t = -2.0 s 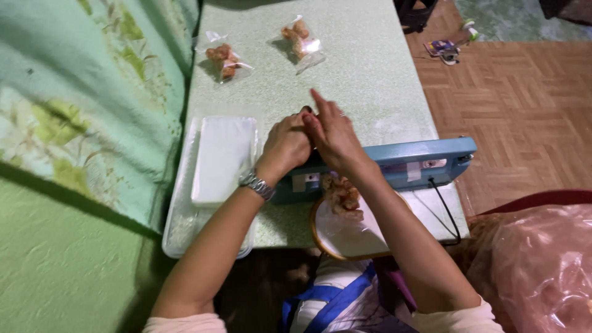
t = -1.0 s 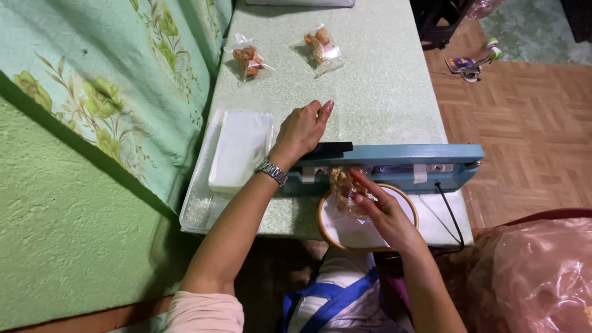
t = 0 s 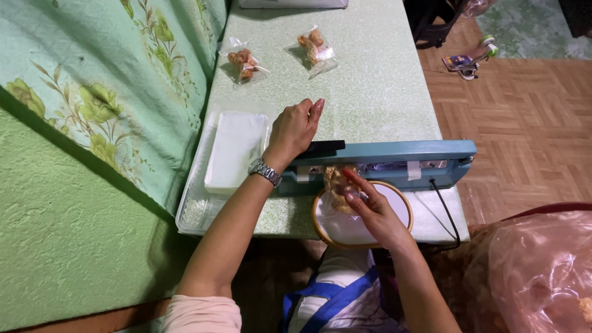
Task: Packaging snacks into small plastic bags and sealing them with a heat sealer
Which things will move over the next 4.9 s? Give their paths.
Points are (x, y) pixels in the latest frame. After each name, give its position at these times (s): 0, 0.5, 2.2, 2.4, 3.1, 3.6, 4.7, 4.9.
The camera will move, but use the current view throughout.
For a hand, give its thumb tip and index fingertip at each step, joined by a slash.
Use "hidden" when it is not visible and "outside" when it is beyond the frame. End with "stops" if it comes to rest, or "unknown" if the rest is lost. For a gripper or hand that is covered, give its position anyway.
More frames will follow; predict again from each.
small clear snack bag: (340, 191) (340, 189) (459, 61) (334, 33) (283, 69) stops
small clear snack bag: hidden hidden hidden hidden (240, 187) (379, 250) outside outside
left hand: (323, 103)/(313, 120) (326, 105)/(314, 119) (247, 192)/(246, 166) (225, 187)/(232, 179) (229, 181)/(225, 181) (372, 252)/(369, 245) outside outside
right hand: (346, 199)/(344, 173) (348, 197)/(346, 171) (391, 116)/(425, 95) (350, 85)/(354, 41) (303, 204)/(295, 184) (403, 253)/(389, 243) outside outside

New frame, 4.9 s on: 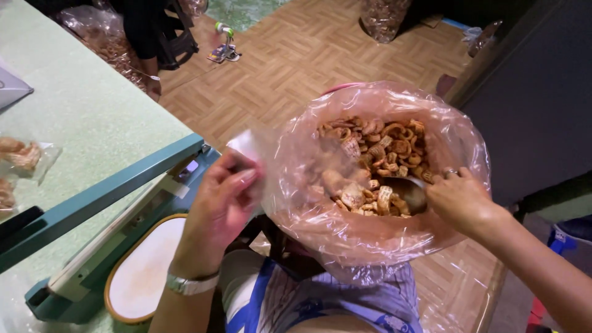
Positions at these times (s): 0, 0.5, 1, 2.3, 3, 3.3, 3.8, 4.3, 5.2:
small clear snack bag: (256, 157) (205, 172) (286, 165) (342, 144) (375, 149) (383, 160) (389, 164) (387, 166) (365, 158)
metal scoop: (409, 192) (383, 162) (381, 182) (387, 168) (421, 154) (421, 163) (431, 164) (438, 156) (403, 202)
left hand: (251, 175)/(251, 169) (246, 198)/(243, 190) (310, 187)/(316, 177) (348, 154)/(355, 146) (372, 148)/(375, 152) (379, 154)/(383, 153) (385, 158)/(382, 149) (387, 154)/(390, 148) (375, 127)/(373, 129)
right hand: (435, 204)/(435, 194) (424, 170)/(408, 157) (404, 185)/(397, 178) (422, 176)/(416, 167) (456, 171)/(452, 155) (450, 175)/(445, 153) (460, 164)/(460, 160) (473, 158)/(472, 162) (438, 197)/(422, 172)

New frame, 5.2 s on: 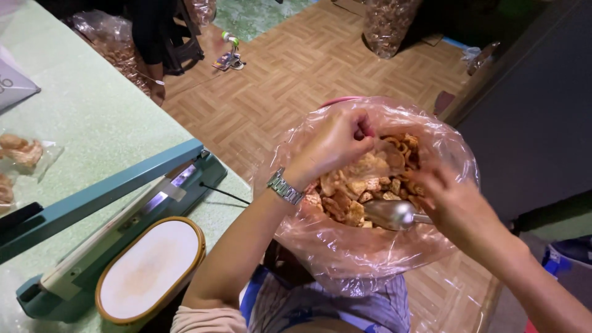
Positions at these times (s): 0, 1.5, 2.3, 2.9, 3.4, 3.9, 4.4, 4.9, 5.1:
small clear snack bag: (361, 168) (361, 170) (355, 177) (372, 179) (376, 183) (365, 170) (354, 160) (345, 159) (339, 150)
golden snack piece: hidden hidden hidden hidden hidden (403, 165) (427, 138) hidden hidden
left hand: (372, 139)/(369, 141) (359, 201)/(357, 150) (357, 178)/(363, 165) (376, 166)/(392, 158) (384, 169)/(396, 173) (359, 164)/(370, 181) (337, 144)/(362, 160) (325, 142)/(354, 138) (321, 162)/(344, 124)
right hand: (432, 210)/(417, 185) (387, 171)/(372, 156) (367, 188)/(350, 168) (386, 174)/(372, 162) (385, 194)/(373, 167) (420, 168)/(408, 156) (441, 138)/(441, 116) (375, 168)/(353, 124) (361, 143)/(354, 111)

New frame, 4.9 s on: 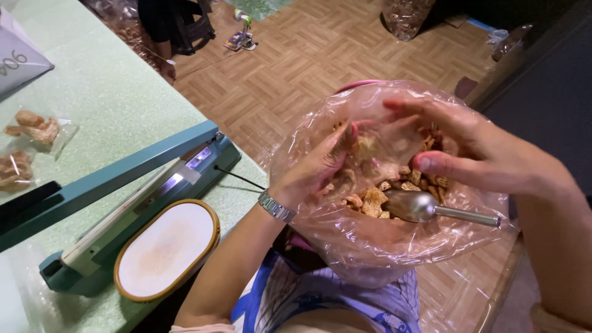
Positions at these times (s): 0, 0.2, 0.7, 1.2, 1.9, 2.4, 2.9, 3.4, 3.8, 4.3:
small clear snack bag: (372, 150) (368, 140) (290, 154) (216, 196) (154, 227) (128, 246) (133, 245) (143, 231) (145, 235) (138, 230)
left hand: (353, 132)/(381, 128) (350, 153)/(371, 112) (285, 230)/(313, 176) (188, 240)/(174, 193) (180, 247)/(121, 222) (155, 244)/(115, 237) (143, 261)/(93, 240) (128, 263)/(104, 236) (100, 272)/(95, 237) (102, 265)/(96, 231)
right hand: (408, 163)/(385, 114) (392, 134)/(387, 99) (325, 231)/(329, 113) (215, 236)/(220, 176) (163, 255)/(151, 199) (104, 266)/(114, 266) (168, 220)/(133, 215) (188, 209)/(158, 216) (185, 218)/(158, 209) (166, 216)/(143, 206)

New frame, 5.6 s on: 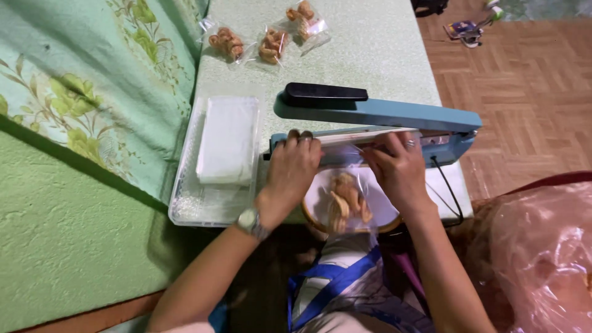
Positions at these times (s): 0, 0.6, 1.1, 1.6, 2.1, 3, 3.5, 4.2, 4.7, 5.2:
blue heat sealer with black-handled lever: (375, 128) (375, 128) (375, 128) (363, 124) (366, 135) (368, 137) (368, 135) (369, 136) (368, 143) (371, 142)
small clear snack bag: (347, 192) (340, 175) (337, 172) (342, 173) stops
left hand: (321, 158)/(312, 150) (308, 147)/(306, 149) (306, 137)/(318, 129) (307, 126)/(315, 123) (307, 120)/(303, 124) (296, 112)/(298, 112) (310, 111)/(309, 111) (311, 119)/(310, 110) (321, 93)/(310, 109) (321, 89)/(310, 109)
right hand: (363, 151)/(366, 156) (354, 139)/(354, 139) (368, 142)/(367, 143) (302, 48)/(315, 27) (287, 85)/(303, 60) (290, 89)/(305, 55) (291, 88)/(307, 56) (305, 74)/(308, 52) (349, 165)/(359, 147) (350, 178)/(345, 153)

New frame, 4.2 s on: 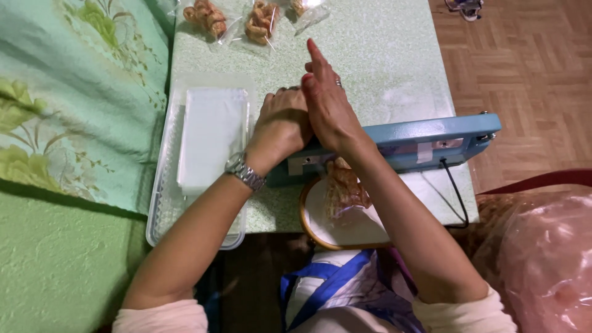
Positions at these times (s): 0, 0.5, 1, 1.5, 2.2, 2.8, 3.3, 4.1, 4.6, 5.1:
blue heat sealer with black-handled lever: (379, 146) (379, 154) (382, 154) (382, 153) (387, 153) (386, 151) (392, 154) (388, 149) (390, 149) (394, 144)
left hand: (311, 120)/(309, 108) (327, 95)/(311, 111) (328, 92)/(311, 112) (326, 91)/(310, 112) (335, 109)/(307, 123) (336, 105)/(310, 112) (338, 101)/(310, 112) (337, 112)/(312, 124) (339, 112)/(318, 120) unknown
right hand: (313, 78)/(312, 43) (357, 180)/(368, 158) (357, 194)/(351, 163) (358, 191)/(351, 165) (356, 198)/(349, 169) (356, 196)/(348, 169) (361, 189)/(348, 167) (357, 192)/(350, 166) (359, 190)/(350, 165) (360, 200)/(353, 172)

